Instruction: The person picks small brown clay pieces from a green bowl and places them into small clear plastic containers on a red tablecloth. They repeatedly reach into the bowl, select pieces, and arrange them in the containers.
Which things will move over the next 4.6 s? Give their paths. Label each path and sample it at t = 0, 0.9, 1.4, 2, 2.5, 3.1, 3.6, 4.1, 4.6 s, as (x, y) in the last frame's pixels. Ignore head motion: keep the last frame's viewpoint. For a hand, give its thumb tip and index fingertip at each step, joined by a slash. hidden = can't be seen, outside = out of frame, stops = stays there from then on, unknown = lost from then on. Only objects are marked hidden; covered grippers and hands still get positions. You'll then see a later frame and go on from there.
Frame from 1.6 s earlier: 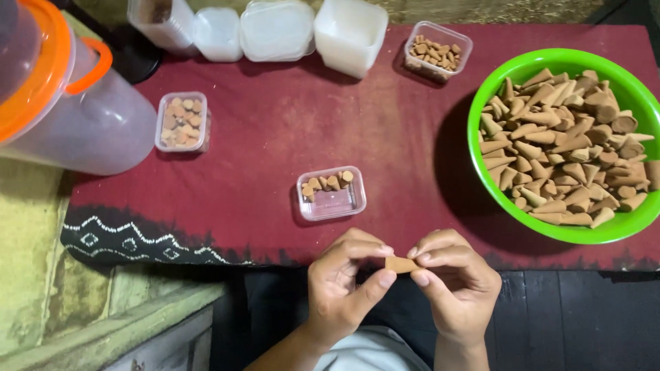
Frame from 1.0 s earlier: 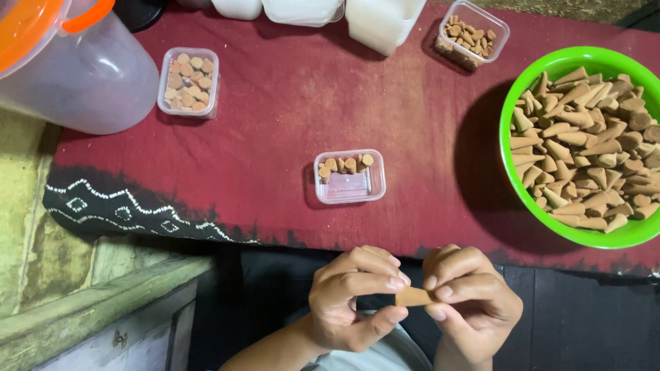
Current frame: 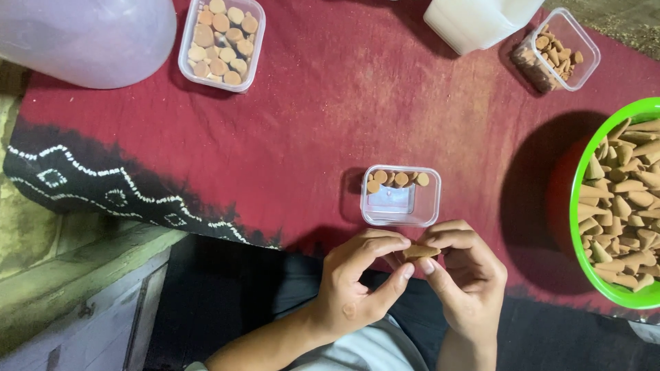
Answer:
small brown clay cone: (421, 251) (425, 200) (393, 192) (390, 189) stops
left hand: (409, 266)/(407, 244) (356, 223)/(360, 209) (353, 219)/(356, 203) (352, 218)/(355, 204) (353, 217)/(357, 204) (409, 250)/(405, 230) (519, 272)/(533, 254) (642, 252)/outside (655, 249)/outside
right hand: (422, 258)/(428, 248) (422, 204)/(422, 192) (400, 197)/(391, 192) (397, 197)/(385, 192) (400, 194)/(399, 193) (463, 224)/(462, 231) (578, 264)/(572, 266) (655, 265)/outside outside

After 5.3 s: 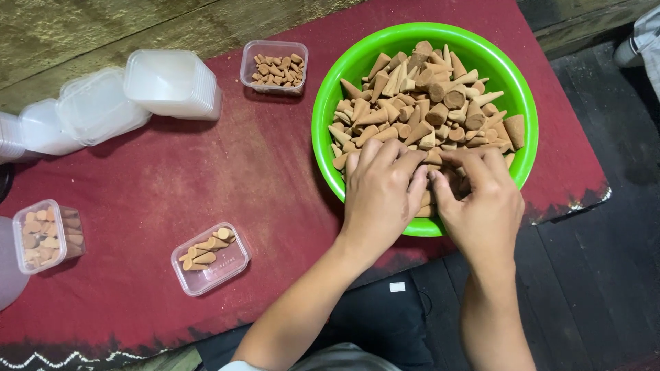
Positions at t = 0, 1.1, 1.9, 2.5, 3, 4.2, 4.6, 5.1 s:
small brown clay cone: hidden (317, 264) (286, 353) (281, 351) (277, 351) (270, 345) (273, 345) (265, 337)
left hand: (423, 170)/(422, 162) (292, 285)/(282, 257) outside/(241, 369) outside/(236, 361) outside/(234, 360) outside/(226, 354) outside/(227, 361) (237, 366)/(225, 346)
right hand: (433, 175)/(443, 158) (333, 269)/(339, 263) (298, 356)/(303, 342) (294, 355)/(299, 338) (292, 356)/(294, 341) (296, 344)/(296, 337) (291, 343)/(295, 328) (279, 340)/(282, 334)

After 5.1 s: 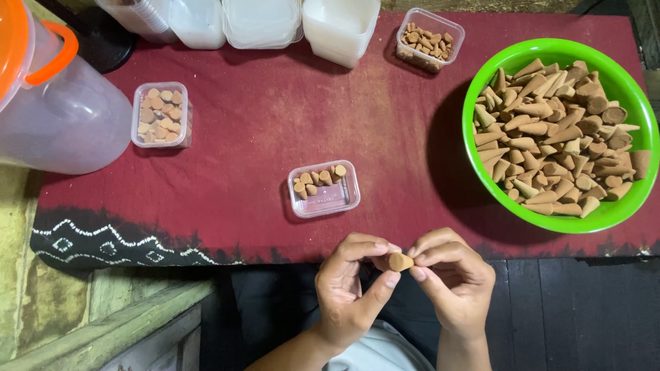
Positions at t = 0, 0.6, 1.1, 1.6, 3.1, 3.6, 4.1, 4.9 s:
small brown clay cone: (401, 262) (379, 235) (324, 184) (316, 181) stops
left hand: (394, 272)/(387, 251) (361, 244)/(358, 227) (274, 216)/(278, 206) (263, 214)/(270, 205) (289, 221)/(288, 209) (404, 203)/(404, 189) (515, 178)/(526, 163) (506, 157)/(507, 149)
right hand: (412, 268)/(415, 264) (376, 238)/(379, 227) (325, 189)/(320, 185) (313, 187)/(312, 183) (345, 194)/(348, 188) (430, 193)/(433, 190) (538, 186)/(542, 181) (541, 173)/(549, 169)

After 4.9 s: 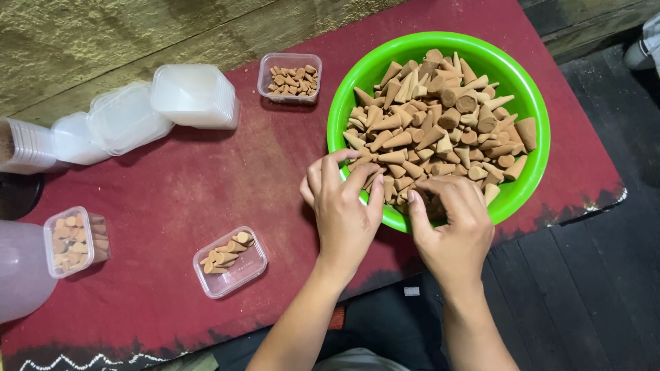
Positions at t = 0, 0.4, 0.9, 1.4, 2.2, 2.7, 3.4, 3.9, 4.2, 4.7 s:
small brown clay cone: hidden (388, 221) (294, 314) (230, 352) (243, 344) (251, 332) (254, 322) (236, 289) (222, 269) (225, 266)
left hand: (380, 180)/(376, 173) (381, 221)/(381, 216) (276, 326)/(273, 319) outside/(204, 363) (221, 360)/(225, 344) (225, 350)/(233, 332) (228, 344)/(228, 325) (158, 348)/(163, 331) (146, 340)/(154, 325) (146, 337)/(150, 326)
right hand: (412, 190)/(417, 184) (405, 227)/(413, 213) (310, 320)/(314, 300) (251, 348)/(255, 336) (254, 344)/(256, 330) (261, 334)/(265, 324) (274, 317)/(277, 301) (246, 291)/(246, 289) (231, 268)/(224, 269) (235, 268)/(225, 265)

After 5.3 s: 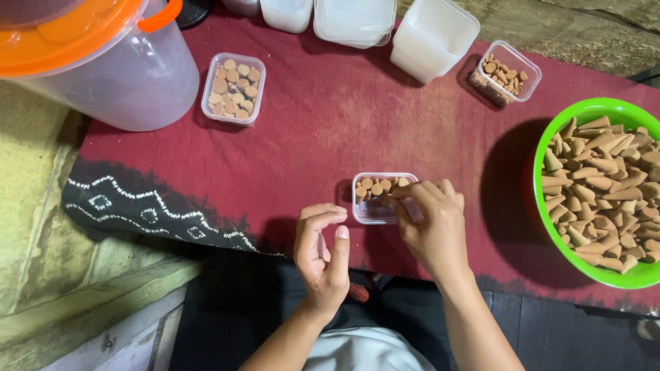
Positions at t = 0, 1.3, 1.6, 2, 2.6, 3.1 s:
left hand: (340, 228)/(345, 220) (337, 226)/(344, 220) (343, 228)/(349, 220) (346, 229)/(352, 223) (374, 236)/(377, 227) (537, 232)/(546, 210)
right hand: (393, 203)/(391, 199) (391, 203)/(393, 200) (398, 205)/(396, 199) (393, 201)/(391, 199) (418, 207)/(425, 209) (547, 235)/(554, 232)

